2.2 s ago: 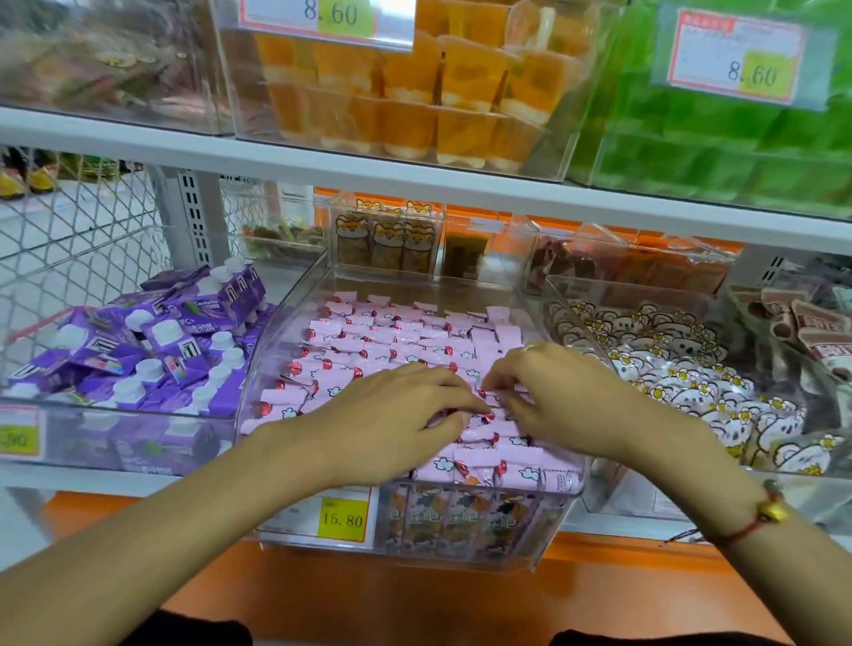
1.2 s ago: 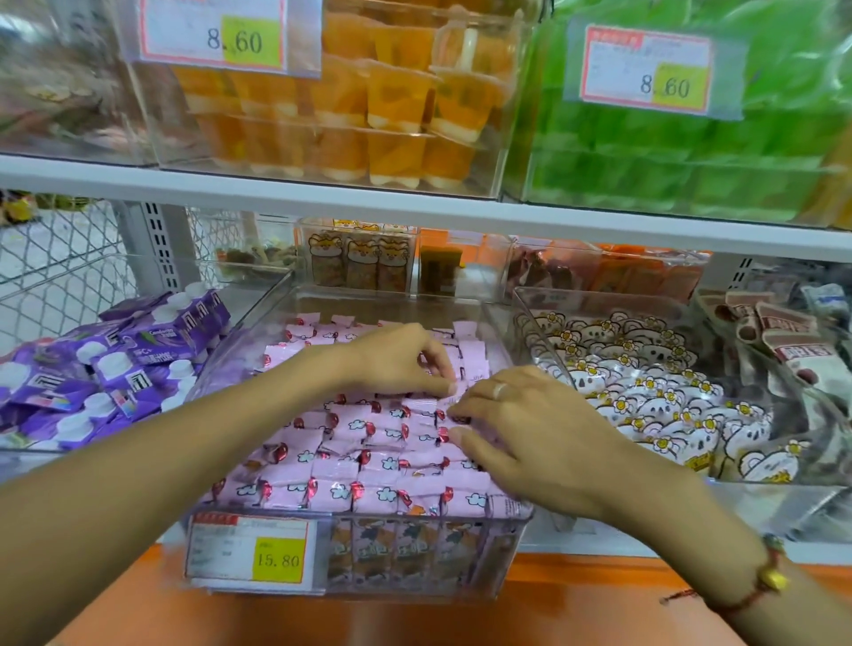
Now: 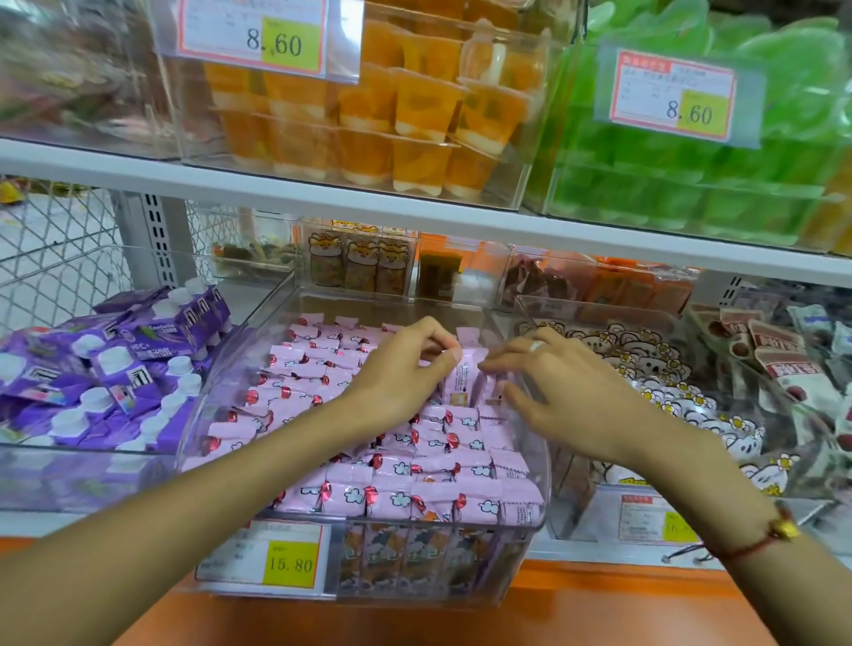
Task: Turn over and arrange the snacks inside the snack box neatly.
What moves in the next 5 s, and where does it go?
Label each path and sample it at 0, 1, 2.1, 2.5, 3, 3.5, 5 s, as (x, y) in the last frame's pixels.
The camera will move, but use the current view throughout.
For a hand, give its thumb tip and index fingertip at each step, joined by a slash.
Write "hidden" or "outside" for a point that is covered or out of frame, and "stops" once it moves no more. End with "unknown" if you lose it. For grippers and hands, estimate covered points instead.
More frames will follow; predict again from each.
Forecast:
pink snack packet: (462, 376) (424, 332) (515, 329) (469, 348) (453, 396) hidden hidden
pink snack packet: hidden hidden hidden hidden (447, 361) (449, 362) (459, 339)
left hand: (459, 347)/(463, 350) (400, 298)/(404, 274) (447, 355)/(457, 342) (436, 403)/(435, 381) (441, 400)/(450, 369) (436, 402)/(456, 373) (424, 301)/(438, 328)
right hand: (495, 376)/(470, 357) (465, 390)/(460, 371) (522, 323)/(545, 288) (466, 348)/(475, 305) (465, 384)/(444, 383) (447, 376)/(448, 362) (463, 341)/(458, 312)

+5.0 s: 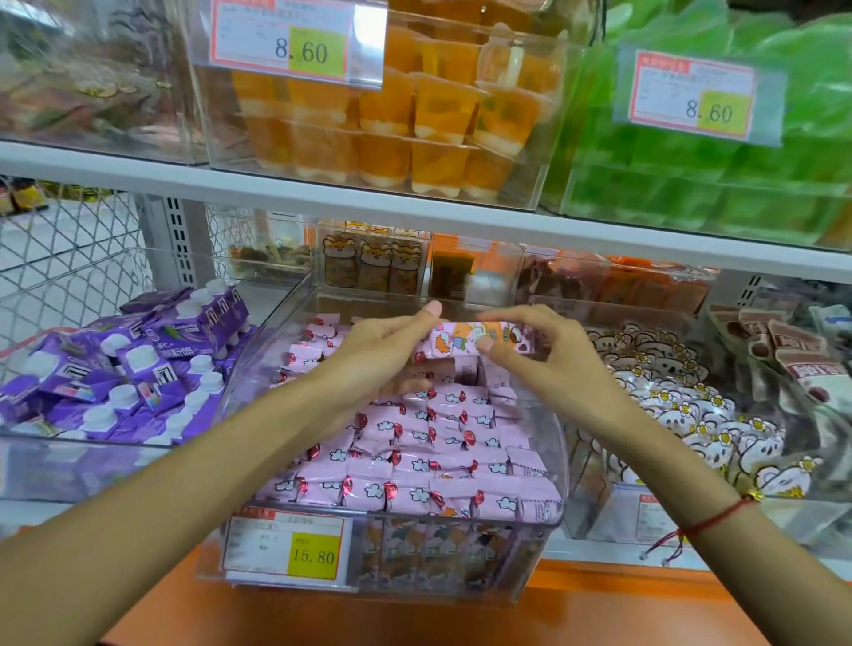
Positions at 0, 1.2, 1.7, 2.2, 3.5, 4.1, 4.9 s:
pink snack packet: (475, 338) (472, 389) hidden hidden hidden hidden hidden
pink snack packet: hidden hidden hidden (463, 358) (461, 337) (478, 323) (462, 357)
left hand: (441, 300)/(454, 327) (463, 371)/(450, 382) (445, 367)/(457, 355) (444, 371)/(464, 364) (477, 302)/(470, 337) (440, 370)/(449, 359) (442, 364)/(445, 328)
right hand: (480, 340)/(474, 312) (517, 355)/(513, 360) (469, 358)/(465, 362) (463, 338)/(462, 342) (458, 344)/(445, 307) (472, 321)/(481, 281) (495, 344)/(475, 346)

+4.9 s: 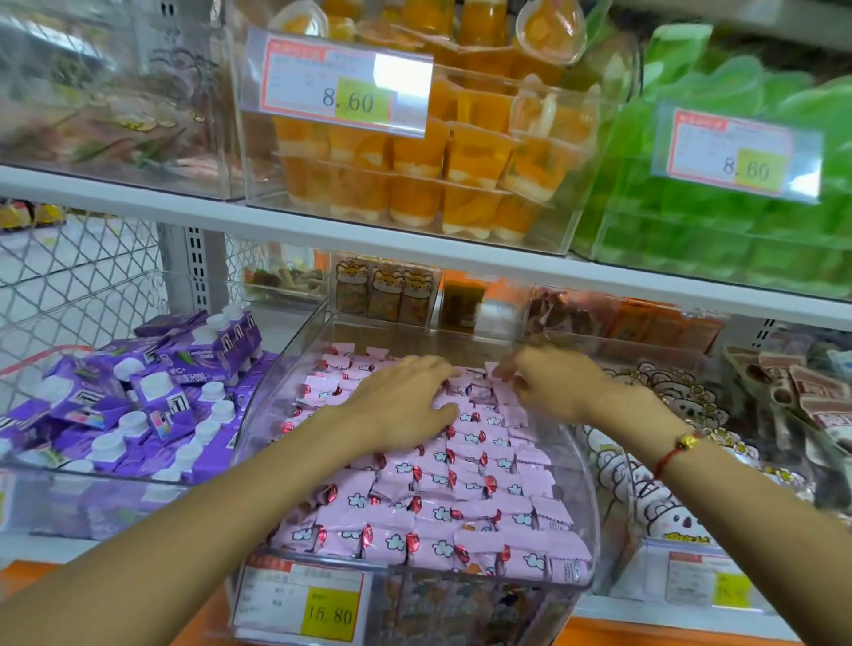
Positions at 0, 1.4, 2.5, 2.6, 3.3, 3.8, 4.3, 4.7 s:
pink snack packet: hidden (506, 332) (505, 344) (503, 334) (474, 388) hidden hidden hidden
pink snack packet: hidden hidden hidden hidden hidden hidden (473, 345) (490, 346)
left hand: (460, 401)/(463, 362) (483, 367)/(460, 344) (454, 380)/(459, 382) (455, 381)/(459, 379) (456, 382)/(460, 370) (458, 383)/(469, 377) (464, 387)/(473, 377) (493, 340)/(476, 331)
right hand: (513, 380)/(492, 381) (546, 289)/(533, 301) (495, 344)/(512, 321) (494, 332)/(529, 295) (492, 386)/(469, 394) (467, 366)/(467, 362) (474, 313)/(478, 318) (523, 304)/(506, 313)

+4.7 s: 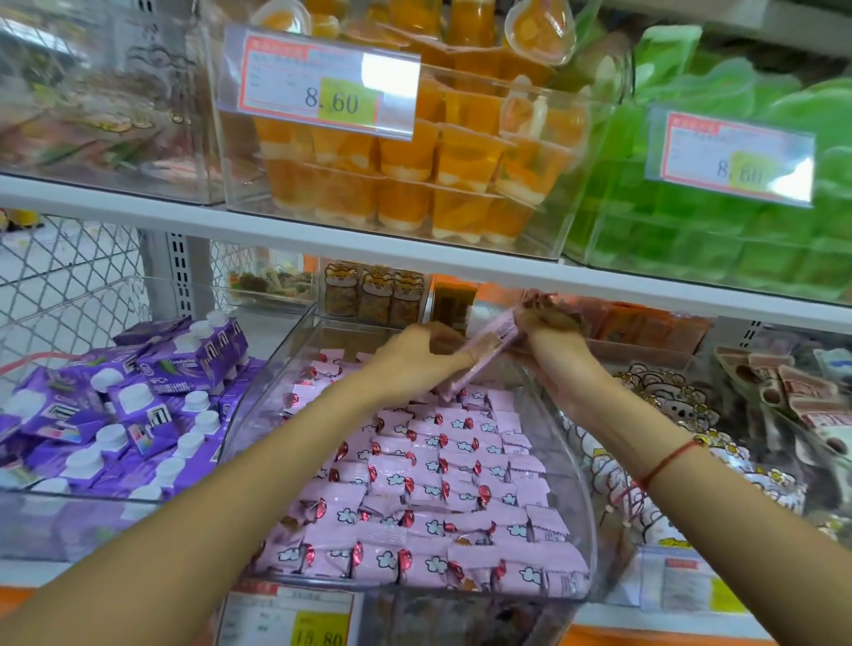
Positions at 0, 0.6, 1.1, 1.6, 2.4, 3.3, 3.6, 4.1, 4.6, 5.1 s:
pink snack packet: (482, 352) (483, 325) (484, 341) (471, 386) hidden hidden hidden hidden hidden hidden
pink snack packet: hidden hidden hidden hidden hidden (489, 360) (512, 343) (476, 359) (507, 330) (487, 379)
left hand: (485, 346)/(468, 336) (439, 334)/(452, 353) (447, 393)/(453, 391) (447, 393)/(455, 390) (468, 391)/(473, 380) (462, 386)/(452, 397) (502, 346)/(480, 320) (492, 327)/(489, 364) (464, 395)/(470, 377) (462, 395)/(469, 379)
right hand: (515, 309)/(498, 318) (474, 356)/(493, 350) (466, 354)/(482, 311) (459, 370)/(461, 366) (491, 370)/(494, 366) (493, 335)/(489, 338) (550, 311)/(541, 309) (504, 377)/(489, 317) (489, 329)/(524, 313) (490, 371)/(486, 375)

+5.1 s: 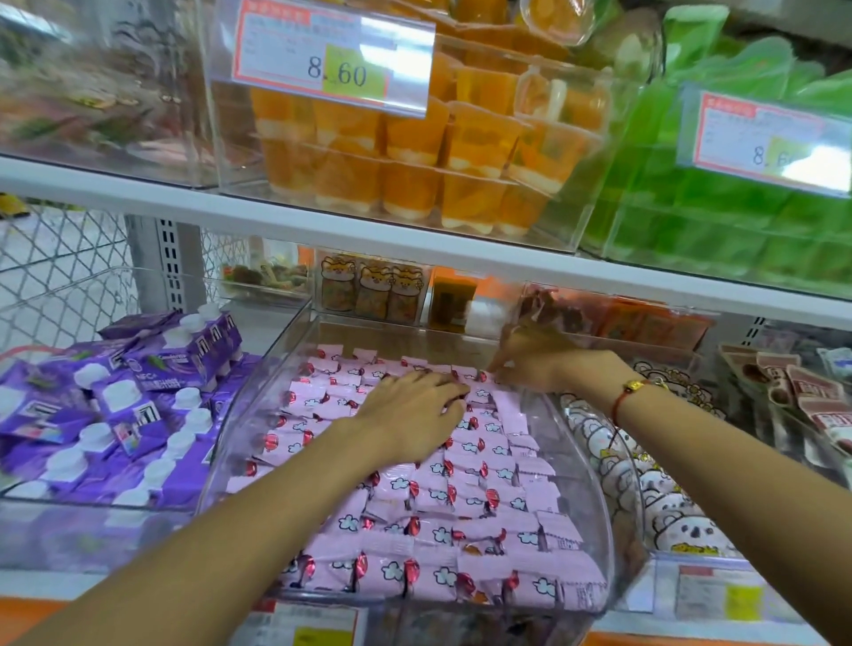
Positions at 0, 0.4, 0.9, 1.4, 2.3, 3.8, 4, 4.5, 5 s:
pink snack packet: hidden hidden (500, 394) (521, 350) (497, 346) (490, 378) hidden hidden hidden
left hand: (466, 394)/(472, 377) (482, 391)/(499, 366) (492, 409)/(501, 399) (492, 408)/(500, 401) (501, 318)/(500, 339) (470, 390)/(473, 377) (473, 392)/(473, 377) (481, 412)/(492, 403) (487, 419)/(506, 400)
right hand: (494, 369)/(489, 372) (491, 358)/(483, 360) (491, 385)/(492, 378) (548, 308)/(542, 309) (514, 355)/(503, 311) (499, 378)/(500, 368) (509, 382)/(496, 388) stops

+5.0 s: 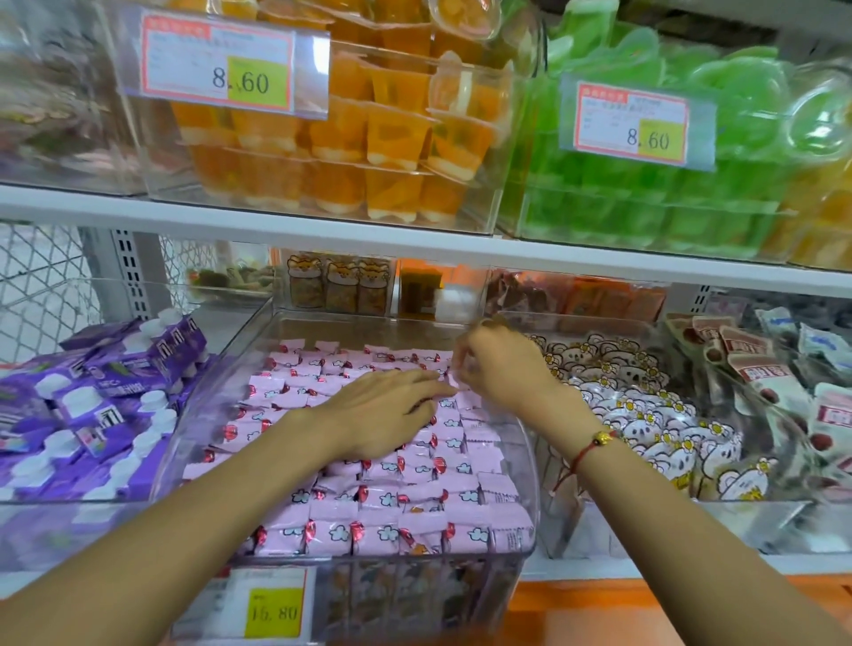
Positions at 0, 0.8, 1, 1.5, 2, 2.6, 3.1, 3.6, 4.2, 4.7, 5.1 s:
pink snack packet: (462, 384) (477, 343) (460, 339) (435, 349) (469, 323) (453, 308) (441, 332) (466, 351) (455, 375) hidden hidden
pink snack packet: hidden (465, 398) (465, 398) (465, 398) (465, 398) (465, 398) (465, 398) (465, 398) (465, 398) (466, 396) (461, 379)
left hand: (439, 396)/(460, 378) (444, 344)/(430, 332) (452, 372)/(451, 341) (423, 308)/(435, 352) (439, 404)/(457, 385) (425, 309)/(427, 315) (441, 322)/(427, 306) (433, 389)/(439, 380) (432, 384)/(441, 366) (426, 401)/(445, 379) (425, 405)/(439, 392)
right hand: (456, 361)/(452, 363) (521, 289)/(515, 287) (505, 300)/(499, 299) (444, 359)/(431, 318) (477, 314)/(494, 291) (461, 320)/(492, 301) (446, 335)/(457, 282) (477, 353)/(473, 322) (471, 365)/(450, 361) (459, 389)/(468, 390) (458, 352)/(457, 356)

